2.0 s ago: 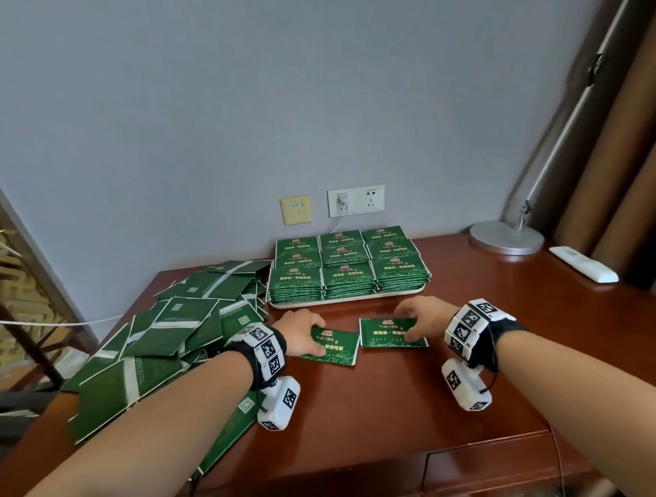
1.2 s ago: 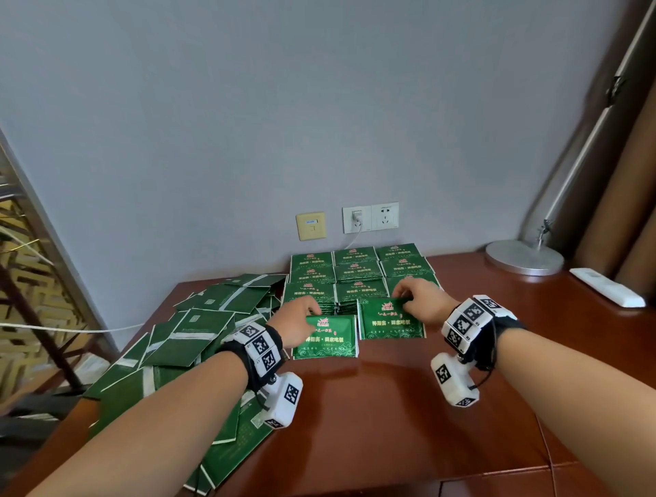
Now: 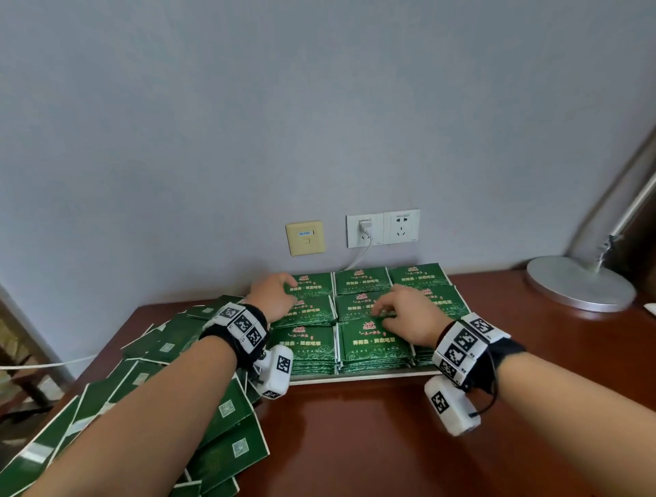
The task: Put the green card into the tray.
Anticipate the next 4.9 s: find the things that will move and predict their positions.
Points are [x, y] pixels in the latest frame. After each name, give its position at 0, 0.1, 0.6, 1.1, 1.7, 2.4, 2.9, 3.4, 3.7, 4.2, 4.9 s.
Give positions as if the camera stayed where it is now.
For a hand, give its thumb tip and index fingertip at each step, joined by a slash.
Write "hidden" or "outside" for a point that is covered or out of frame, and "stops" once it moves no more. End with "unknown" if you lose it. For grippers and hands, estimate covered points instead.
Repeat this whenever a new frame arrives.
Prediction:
green card: [110, 441] [110, 441] [110, 441] [110, 441] [110, 441] [110, 441] [117, 424] [143, 407] [189, 446] outside [351, 494]
green card: hidden hidden hidden hidden hidden [153, 441] [171, 432] [198, 428] [258, 417] [393, 468] [418, 456]
left hand: [293, 300]/[297, 287] [305, 308]/[304, 295] [313, 318]/[317, 303] [297, 321]/[302, 310] [150, 454]/[164, 426] outside/[66, 474] [132, 479]/[132, 432] [102, 449]/[134, 421] [140, 435]/[173, 432] [274, 449]/[301, 465] [331, 458]/[359, 424]
right hand: [386, 321]/[371, 315] [379, 323]/[369, 313] [366, 352]/[360, 331] [361, 342]/[358, 323] [227, 463]/[229, 435] [158, 445]/[169, 435] [186, 432]/[181, 427] [234, 407]/[213, 407] [292, 399]/[265, 397] [414, 424]/[399, 422] [439, 429]/[420, 416]

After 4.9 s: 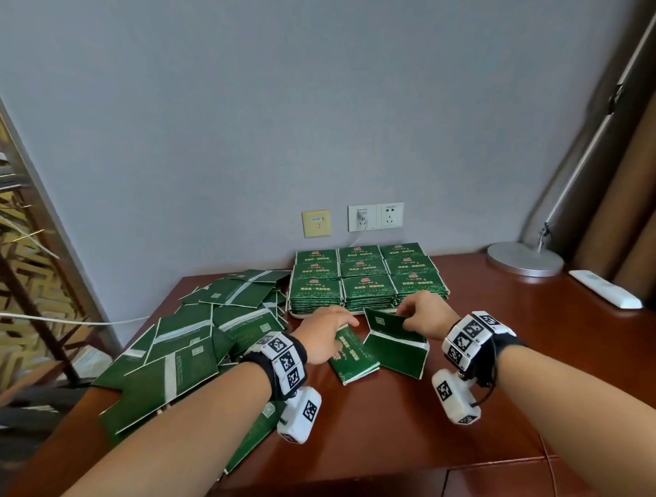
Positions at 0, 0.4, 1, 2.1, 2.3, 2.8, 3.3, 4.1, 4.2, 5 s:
green card: [353, 356] [352, 356] [346, 356] [322, 298] [314, 285] stops
green card: [396, 342] [400, 343] [403, 353] [413, 293] [419, 281] stops
left hand: [340, 342]/[358, 324] [351, 351]/[329, 334] [340, 361]/[334, 333] [310, 297]/[305, 280] [299, 279]/[295, 265] [304, 280]/[300, 268] [303, 277]/[301, 271] [244, 318]/[247, 309] [226, 332]/[229, 321] [168, 417]/[163, 377]
right hand: [409, 326]/[397, 320] [422, 322]/[406, 321] [402, 347]/[407, 337] [428, 290]/[424, 272] [436, 277]/[430, 262] [431, 275]/[430, 261] [430, 277]/[431, 265] [338, 295]/[337, 280] [315, 305]/[315, 291] [222, 382]/[232, 356]

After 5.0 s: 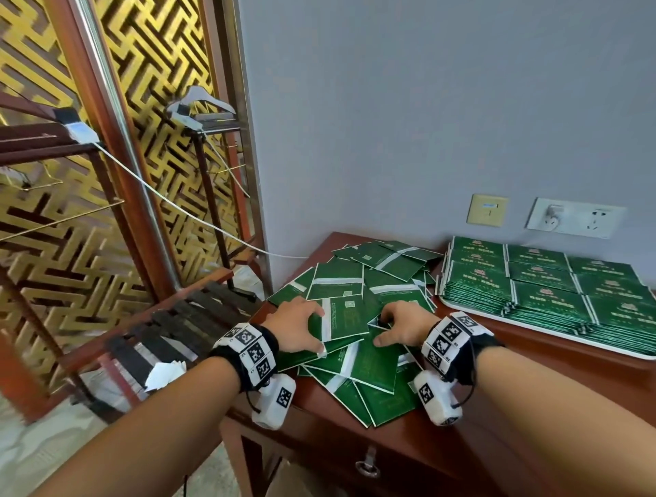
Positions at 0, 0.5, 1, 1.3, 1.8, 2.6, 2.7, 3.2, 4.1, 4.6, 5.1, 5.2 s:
green card: [330, 319] [342, 312] [367, 307] [450, 318] [498, 338] [506, 360] [500, 360] [501, 359] [523, 280] [515, 243] [492, 232] [488, 235]
green card: [352, 361] [358, 357] [399, 350] [452, 350] [553, 384] [567, 391] [566, 390] [568, 385] [600, 305] [614, 273] [607, 264] [606, 267]
left hand: [326, 352]/[323, 316] [316, 321]/[321, 307] [345, 286]/[352, 282] [399, 294]/[409, 293] [455, 313]/[473, 314] [494, 358]/[487, 344] [489, 354]/[478, 334] [483, 363]/[468, 334] [499, 269]/[498, 248] [492, 236]/[495, 232] [476, 231]/[476, 221] [473, 234]/[474, 224]
right hand: [372, 341]/[381, 320] [381, 344]/[386, 325] [432, 320]/[432, 318] [491, 334]/[479, 320] [585, 362]/[571, 332] [554, 367]/[560, 357] [562, 371]/[568, 354] [590, 397]/[607, 382] [631, 296]/[629, 280] [639, 274]/[638, 259] [636, 262]/[633, 248] [634, 263]/[629, 250]

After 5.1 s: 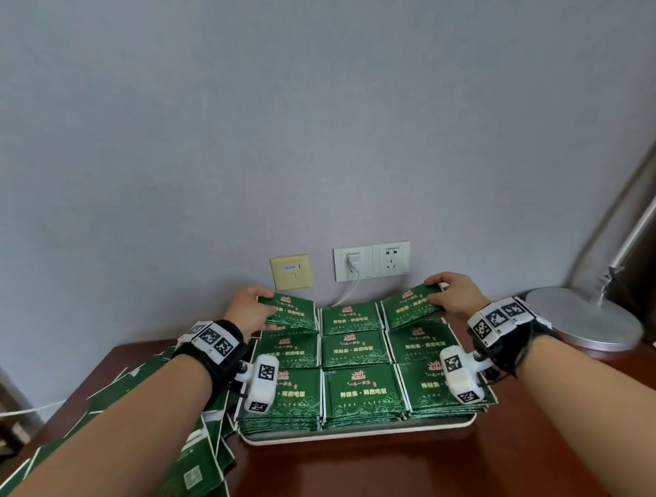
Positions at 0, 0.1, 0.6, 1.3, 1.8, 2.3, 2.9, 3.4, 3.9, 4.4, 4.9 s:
left hand: [275, 311]/[274, 297] [275, 314]/[275, 299] [278, 321]/[277, 306] [281, 324]/[276, 310] [265, 337]/[270, 325] [133, 476]/[147, 446] outside outside outside outside outside
right hand: [431, 302]/[425, 287] [430, 303]/[423, 289] [427, 311]/[425, 296] [423, 309]/[424, 294] [388, 328]/[386, 305] [265, 462]/[262, 433] outside outside outside outside outside

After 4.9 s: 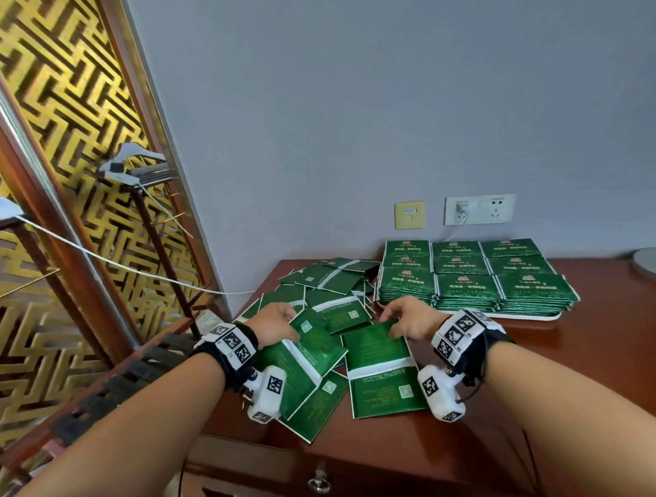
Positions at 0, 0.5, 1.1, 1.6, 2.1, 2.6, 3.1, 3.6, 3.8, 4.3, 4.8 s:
green card: [300, 359] [398, 348] [437, 351] [437, 357] [437, 354] [433, 325] [413, 265] [403, 259] stops
green card: [381, 368] [478, 358] [521, 357] [516, 364] [512, 370] [511, 334] [514, 270] [517, 256] [518, 261] stops
left hand: [298, 341]/[296, 327] [385, 328]/[385, 300] [418, 341]/[421, 331] [429, 359]/[426, 337] [424, 367]/[423, 340] [421, 322]/[423, 298] [399, 257]/[400, 249] [388, 250]/[389, 246] [393, 254]/[391, 250] [400, 262]/[392, 254] [400, 254]/[393, 249]
right hand: [389, 337]/[381, 324] [493, 330]/[485, 318] [548, 346]/[541, 339] [532, 366]/[529, 343] [534, 382]/[540, 352] [536, 324]/[527, 294] [541, 260]/[536, 248] [541, 248]/[534, 237] [541, 254]/[536, 244] [542, 266]/[531, 253] [530, 255]/[523, 244]

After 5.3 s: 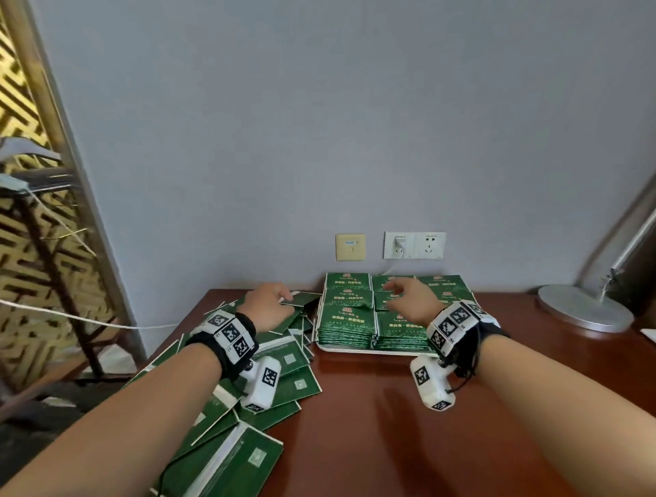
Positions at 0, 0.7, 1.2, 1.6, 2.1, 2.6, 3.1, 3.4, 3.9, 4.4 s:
green card: hidden [213, 350] [212, 352] [212, 348] [221, 344] [300, 368] [322, 395] [323, 397] [322, 398] [320, 385]
green card: hidden [222, 388] [218, 393] [221, 388] [254, 372] [355, 387] [397, 408] [394, 411] [390, 410] [405, 412]
left hand: [294, 310]/[294, 302] [196, 381]/[198, 357] [206, 386]/[204, 360] [195, 377]/[204, 362] [194, 351]/[207, 352] [285, 353]/[294, 351] [319, 382]/[322, 368] [333, 406]/[325, 372] [330, 416]/[323, 369] [328, 375]/[328, 355]
right hand: [391, 304]/[386, 287] [257, 354]/[257, 343] [238, 374]/[245, 350] [244, 368]/[253, 356] [275, 352]/[281, 343] [366, 359]/[367, 350] [398, 392]/[402, 383] [384, 394]/[388, 381] [379, 411]/[377, 369] [402, 385]/[394, 371]

